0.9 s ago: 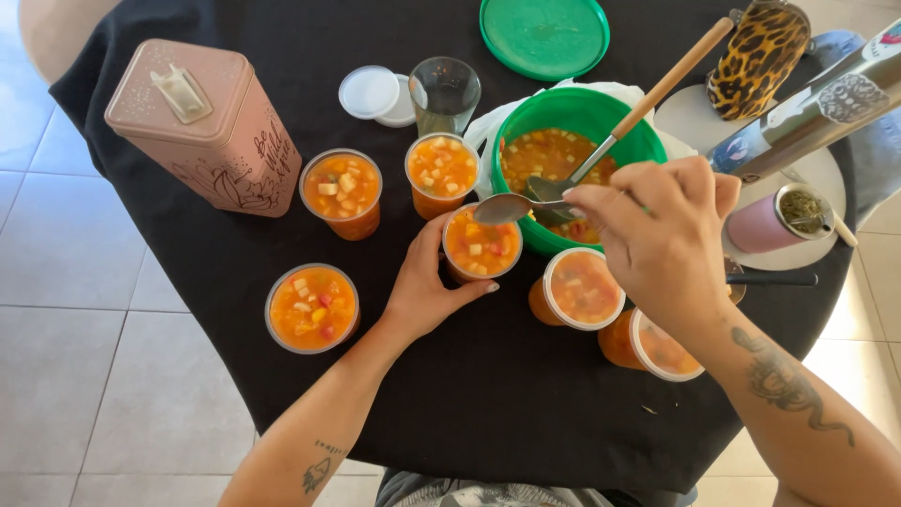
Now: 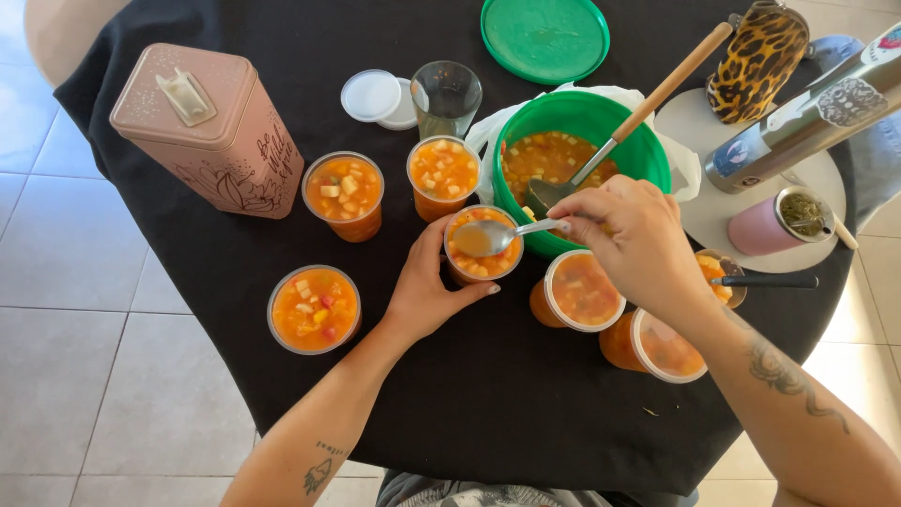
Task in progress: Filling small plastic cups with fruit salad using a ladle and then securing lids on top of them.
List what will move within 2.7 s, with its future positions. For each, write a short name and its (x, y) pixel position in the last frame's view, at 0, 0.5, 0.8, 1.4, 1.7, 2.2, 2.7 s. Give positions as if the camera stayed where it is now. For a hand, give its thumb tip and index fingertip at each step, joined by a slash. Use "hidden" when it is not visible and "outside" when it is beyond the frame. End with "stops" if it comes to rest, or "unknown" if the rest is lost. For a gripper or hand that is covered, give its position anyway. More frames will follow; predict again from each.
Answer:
metal spoon: (518, 231) (581, 210) (655, 191) (632, 134) (593, 147) (570, 146) (584, 151)
right hand: (561, 219)/(558, 217) (626, 202)/(623, 193) (702, 187)/(693, 184) (669, 134)/(658, 129) (614, 140)/(615, 142) (591, 147)/(592, 145) (619, 156)/(610, 154)

